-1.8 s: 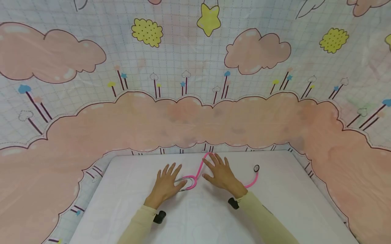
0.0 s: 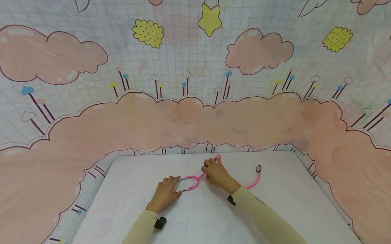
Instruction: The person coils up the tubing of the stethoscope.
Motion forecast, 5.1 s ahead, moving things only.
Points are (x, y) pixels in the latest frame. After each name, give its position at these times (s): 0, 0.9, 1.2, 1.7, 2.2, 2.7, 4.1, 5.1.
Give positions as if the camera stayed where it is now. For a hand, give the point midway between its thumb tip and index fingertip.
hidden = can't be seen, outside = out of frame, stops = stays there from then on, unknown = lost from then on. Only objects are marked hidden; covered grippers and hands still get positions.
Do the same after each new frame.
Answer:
pink stethoscope: (200, 178) (200, 175) (200, 173) (200, 171) (201, 170) (200, 170) (210, 179) (210, 184)
left hand: (177, 185) (176, 188) (176, 189) (179, 183) (177, 182) (177, 182) (189, 188) (194, 192)
right hand: (201, 172) (203, 171) (203, 169) (205, 169) (209, 169) (213, 169) (207, 164) (196, 174)

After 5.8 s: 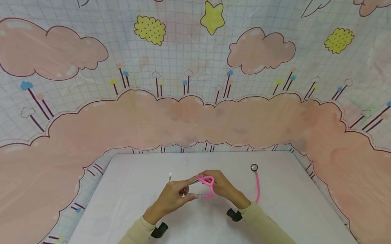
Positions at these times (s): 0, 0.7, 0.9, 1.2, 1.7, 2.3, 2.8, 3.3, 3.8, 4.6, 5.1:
pink stethoscope: (210, 184) (205, 174) (201, 169) (195, 163) (188, 160) (185, 159) (185, 160) (187, 163) (196, 171) (203, 179) (207, 184)
left hand: (194, 187) (191, 179) (187, 175) (182, 170) (177, 166) (174, 165) (173, 166) (176, 170) (183, 177) (190, 183) (194, 187)
right hand: (195, 178) (193, 181) (194, 183) (196, 187) (198, 191) (203, 196) (206, 197) (207, 194) (209, 188) (207, 176) (204, 170)

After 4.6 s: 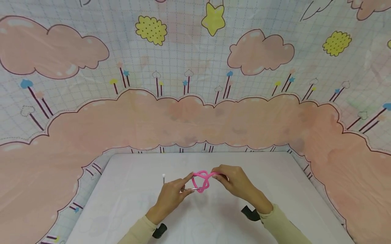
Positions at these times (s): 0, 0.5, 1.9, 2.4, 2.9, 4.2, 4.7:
pink stethoscope: (203, 179) (206, 184) (208, 189) (207, 184) (203, 180) (189, 164) (187, 163)
left hand: (190, 183) (194, 187) (197, 190) (195, 186) (192, 182) (179, 169) (177, 169)
right hand: (207, 176) (204, 170) (198, 170) (197, 172) (199, 179) (203, 186) (204, 187)

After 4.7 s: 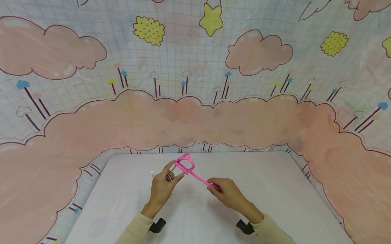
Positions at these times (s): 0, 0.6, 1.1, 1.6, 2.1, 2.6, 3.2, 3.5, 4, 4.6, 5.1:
pink stethoscope: (186, 163) (188, 170) (192, 173) (194, 174) (197, 181) (201, 187) (201, 190) (202, 191) (203, 187) (201, 182) (197, 177)
left hand: (176, 169) (178, 174) (182, 176) (183, 176) (187, 183) (190, 188) (190, 190) (191, 191) (192, 186) (190, 182) (187, 178)
right hand: (203, 187) (202, 194) (199, 191) (197, 179) (199, 177) (197, 178) (194, 179) (193, 179) (194, 175) (195, 174) (196, 181)

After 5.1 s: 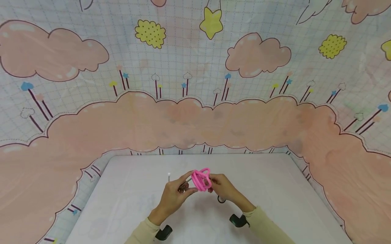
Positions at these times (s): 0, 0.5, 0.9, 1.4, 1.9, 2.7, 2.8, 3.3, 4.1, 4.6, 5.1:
pink stethoscope: (202, 180) (194, 172) (193, 172) (193, 173) (194, 174) (194, 174) (194, 174) (196, 175) (199, 177) stops
left hand: (192, 181) (185, 175) (184, 174) (183, 175) (184, 176) (185, 176) (185, 175) (186, 177) (189, 179) stops
right hand: (200, 183) (199, 185) (200, 188) (199, 192) (197, 193) (197, 189) (196, 189) (197, 190) (199, 188) (200, 187) (201, 183)

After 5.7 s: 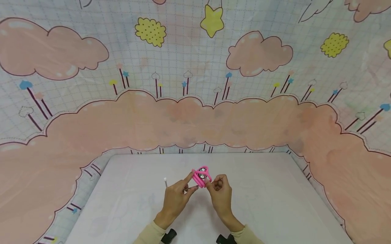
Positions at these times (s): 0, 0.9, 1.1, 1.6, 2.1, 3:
right hand: (205, 181) (202, 178) (203, 178) (204, 177) (205, 174) (204, 169)

